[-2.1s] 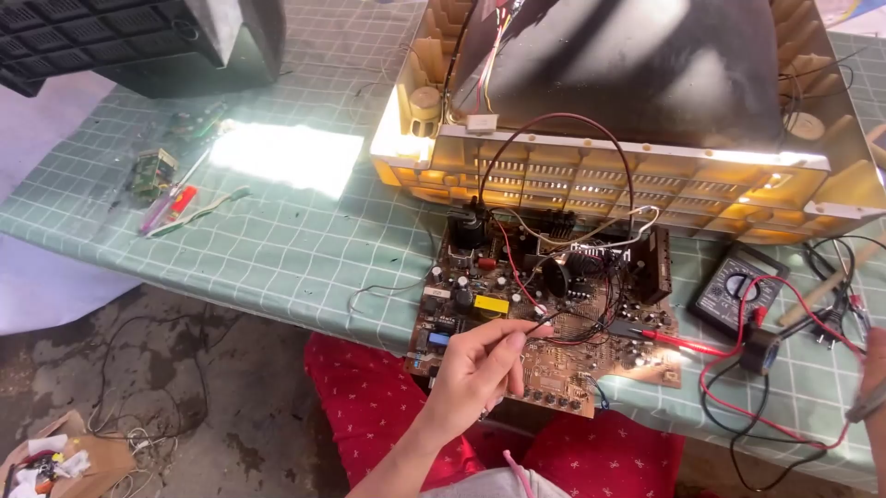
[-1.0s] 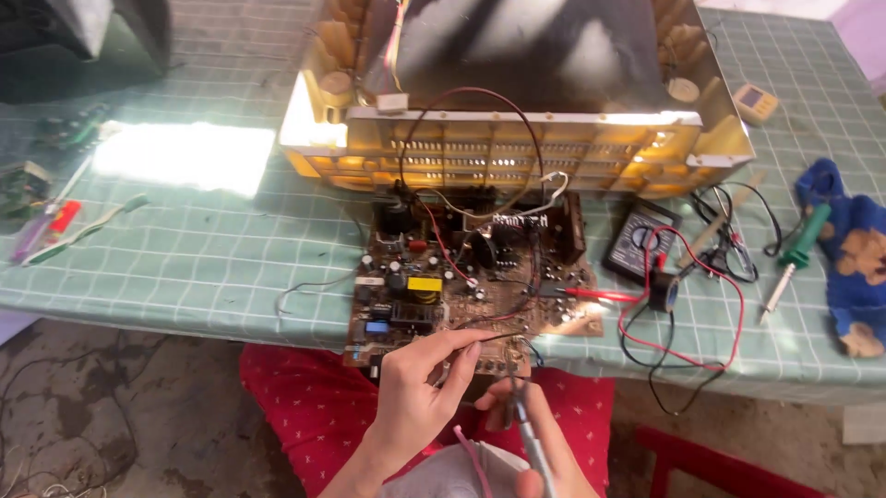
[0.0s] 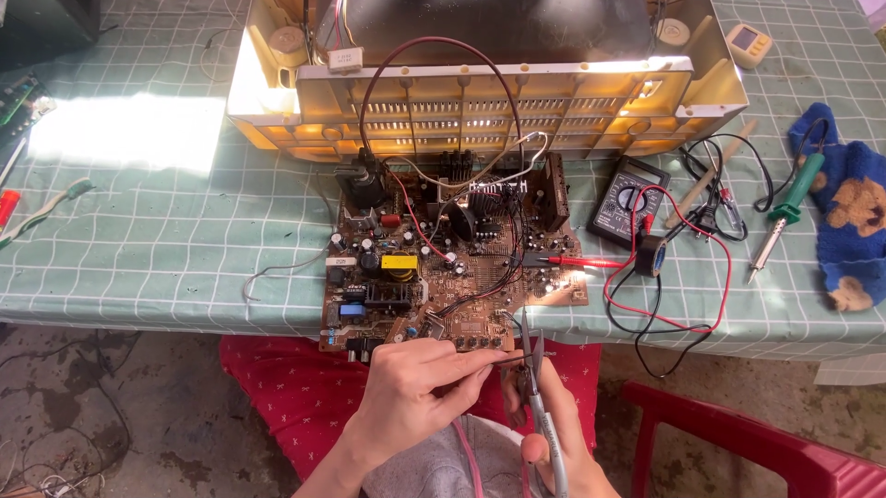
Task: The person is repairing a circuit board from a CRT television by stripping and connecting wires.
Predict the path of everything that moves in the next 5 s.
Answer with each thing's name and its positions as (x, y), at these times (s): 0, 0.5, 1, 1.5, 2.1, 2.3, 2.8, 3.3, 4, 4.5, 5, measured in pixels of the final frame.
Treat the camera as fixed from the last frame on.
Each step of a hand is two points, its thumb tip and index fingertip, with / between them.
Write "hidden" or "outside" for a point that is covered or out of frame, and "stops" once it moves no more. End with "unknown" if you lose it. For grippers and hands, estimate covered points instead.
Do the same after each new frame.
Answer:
grey-handled scissors: (537, 401) (525, 408) (529, 408) (520, 406) (519, 405) (518, 404) (512, 402) (523, 393) (521, 398) stops
black lead wire of the socket board: (512, 358) (497, 349) (499, 353) (496, 356) (495, 355) (492, 354) (487, 366) (485, 390) (477, 402) (476, 398) (482, 375)
left hand: (481, 362)/(501, 354) (472, 356)/(490, 341) (477, 359)/(492, 343) (479, 363)/(493, 346) (480, 359)/(493, 347) (489, 362)/(490, 336) (481, 360)/(483, 353) (471, 377)/(481, 376) (464, 372)/(481, 387) (468, 381)/(471, 391) (476, 377)/(477, 366)
right hand: (543, 446)/(495, 355) (581, 463)/(480, 393) (539, 456)/(490, 374) (521, 455)/(484, 370) (512, 452)/(489, 370) (504, 449)/(496, 363) (478, 441)/(510, 350) (486, 431)/(519, 347) (484, 436)/(515, 349) (487, 430)/(510, 354) (482, 436)/(509, 353)

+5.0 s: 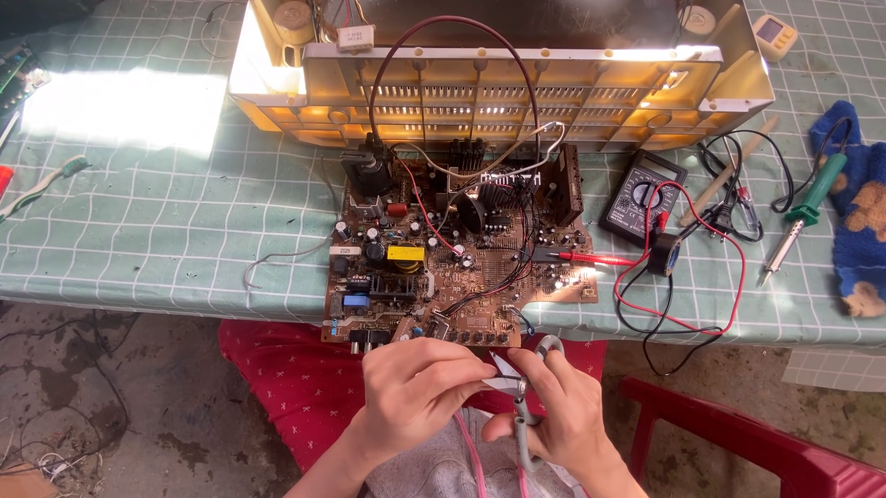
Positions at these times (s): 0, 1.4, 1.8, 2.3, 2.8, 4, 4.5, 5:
grey-handled scissors: (522, 398) (514, 406) (507, 410) (492, 394) (493, 398) (504, 407) (503, 413) (490, 415)
black lead wire of the socket board: (493, 376) (477, 378) (467, 362) (460, 356) (460, 361) (448, 360) (447, 363) (450, 375)
left hand: (487, 378)/(488, 367) (498, 392)/(491, 367) (511, 388)/(447, 390) (496, 359)/(438, 386) (497, 360)/(439, 393) (491, 390)/(425, 394) (485, 384)/(424, 397) (489, 380)/(421, 406)
right hand: (488, 436)/(518, 351) (489, 457)/(499, 362) (521, 451)/(484, 419) (490, 438)/(464, 369) (485, 433)/(469, 369) (556, 448)/(472, 414) (544, 462)/(466, 410) (495, 471)/(464, 382)

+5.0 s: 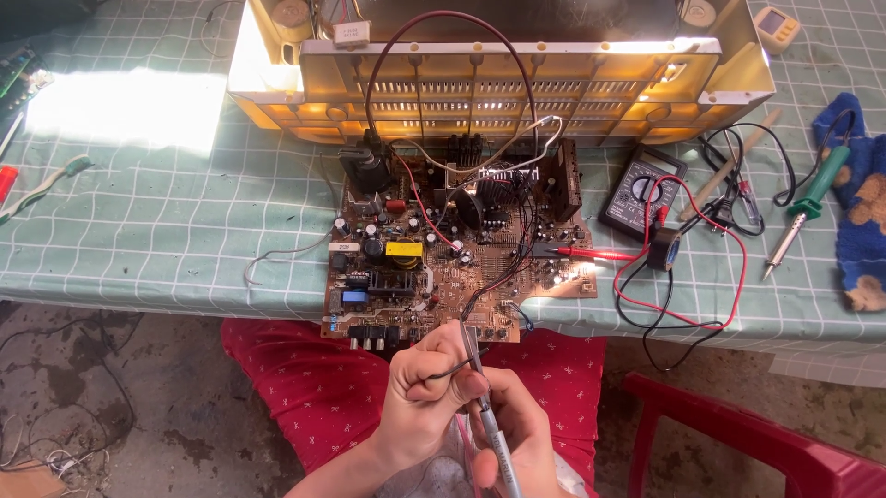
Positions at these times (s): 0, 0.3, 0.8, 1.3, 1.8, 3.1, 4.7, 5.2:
grey-handled scissors: (486, 411) (556, 391) (538, 405) (541, 402) (538, 391) (509, 361) (604, 319) (557, 281)
black lead wire of the socket board: (444, 371) (440, 328) (439, 349) (409, 330) (457, 356) (451, 369) hidden hidden
small circuit board with white socket: hidden (445, 380) (451, 384) (456, 388) (462, 391) (443, 399) (435, 363) (435, 371)
left hand: (483, 376)/(416, 402) (452, 348)/(398, 386) (432, 363)/(461, 391) (424, 346)/(450, 371) (390, 320)/(416, 307) (439, 374)/(437, 370) (375, 394)/(381, 390) unknown
right hand: (489, 467)/(461, 378) (565, 383)/(529, 353) (554, 445)/(497, 374) (483, 412)/(496, 367) (487, 386)/(499, 359) (451, 382)/(465, 345) (566, 306)/(597, 269) (526, 282)/(537, 250)

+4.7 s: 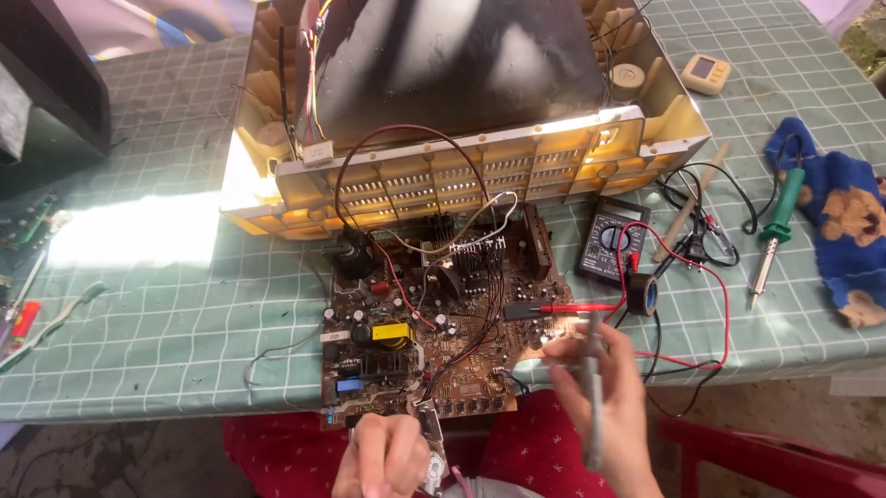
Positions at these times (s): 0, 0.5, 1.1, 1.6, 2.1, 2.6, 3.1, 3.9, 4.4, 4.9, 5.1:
grey-handled scissors: (592, 380) (538, 348) (553, 359) (604, 284) (541, 340) (537, 337) (536, 339) (570, 374) (495, 415) (500, 422) (496, 428)
small circuit board with white socket: (432, 450) (432, 459) (431, 471) (423, 338) stops
red anode cable with suction cap: (404, 126) (404, 126) (404, 126) (404, 126) (420, 142) (151, 156) (166, 271) (280, 131) stops
thin black circuit board wire: hidden hidden hidden hidden hidden hidden hidden (501, 358) (459, 357) stops
right hand: (553, 372)/(577, 330) (509, 354)/(516, 320) (508, 382)/(513, 327) (556, 285)/(575, 254) (522, 312)/(541, 294) (524, 317)/(543, 290) (521, 318)/(538, 293) (526, 346)/(555, 326) (465, 408)/(475, 394) (476, 413)/(481, 396) (474, 414)/(476, 394)

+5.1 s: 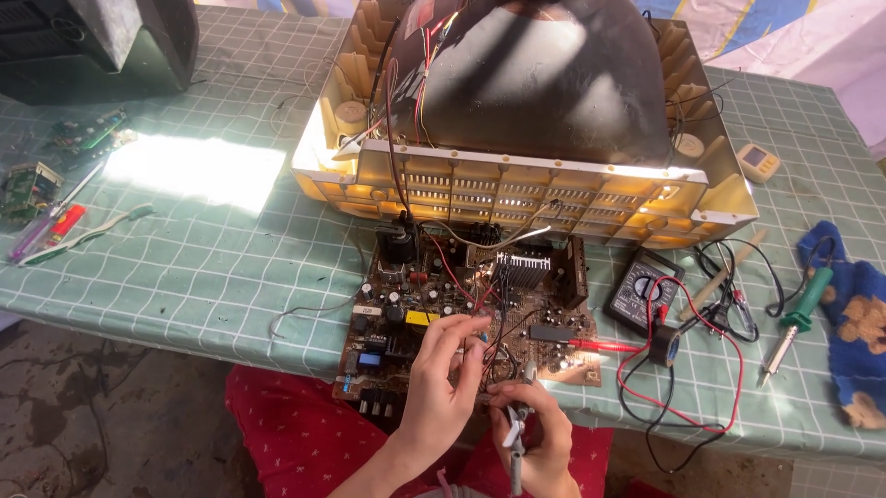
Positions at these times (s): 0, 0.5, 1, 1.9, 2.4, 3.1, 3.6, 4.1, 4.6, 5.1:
grey-handled scissors: (518, 426) (604, 393) (616, 411) (605, 324) (558, 342) (532, 402) (532, 418) (532, 420) (537, 416) (543, 416)
thin black circuit board wire: (496, 354) (533, 348) (537, 382) (549, 322) (518, 348) (502, 358) (501, 362) (499, 369) (499, 363) (497, 359)
left hand: (479, 349)/(490, 321) (512, 360)/(518, 342) (509, 390)/(519, 371) (542, 339)/(538, 324) (511, 348)/(509, 360) (484, 343)/(501, 348) (482, 346)/(499, 351) (484, 353)/(499, 356) (482, 348)/(492, 349) (492, 354)/(486, 346)
right hand: (498, 408)/(505, 389) (554, 375)/(574, 349) (566, 385)/(580, 359) (558, 322)/(575, 300) (541, 340)/(563, 307) (522, 439)/(504, 385) (494, 448)/(514, 390) (489, 451)/(517, 395) (493, 444)/(522, 389) (500, 442)/(525, 389)

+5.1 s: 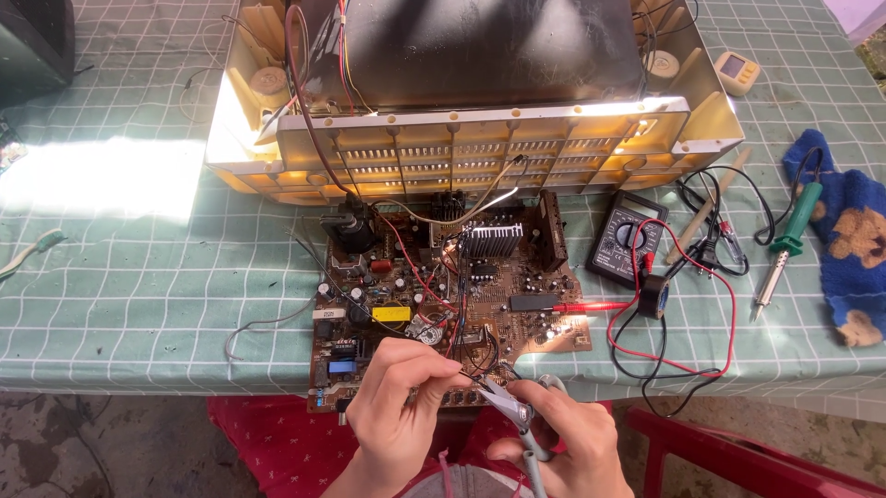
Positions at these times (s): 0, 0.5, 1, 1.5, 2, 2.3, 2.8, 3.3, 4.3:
grey-handled scissors: (529, 430) (533, 429) (533, 429) (573, 392) (578, 359) (614, 271) (577, 269) (585, 281) (585, 281)
thin black circuit board wire: (471, 376) (473, 380) (471, 379) (470, 342) (477, 349) (483, 349) (508, 381) (519, 377) (511, 398)
left hand: (464, 370)/(456, 364) (458, 373)/(440, 358) (453, 370)/(431, 362) (443, 346)/(456, 344) (463, 359)/(470, 355) (468, 362)/(476, 357) (500, 383)/(496, 380) (503, 383)/(507, 374) (520, 415)/(502, 399)
right hand: (488, 455)/(509, 388) (494, 455)/(515, 390) (491, 455)/(515, 394) (526, 408)/(562, 354) (541, 368)/(578, 321) (596, 293)/(634, 268) (579, 293)/(577, 283) (545, 378)/(534, 377) (522, 397)/(515, 395)

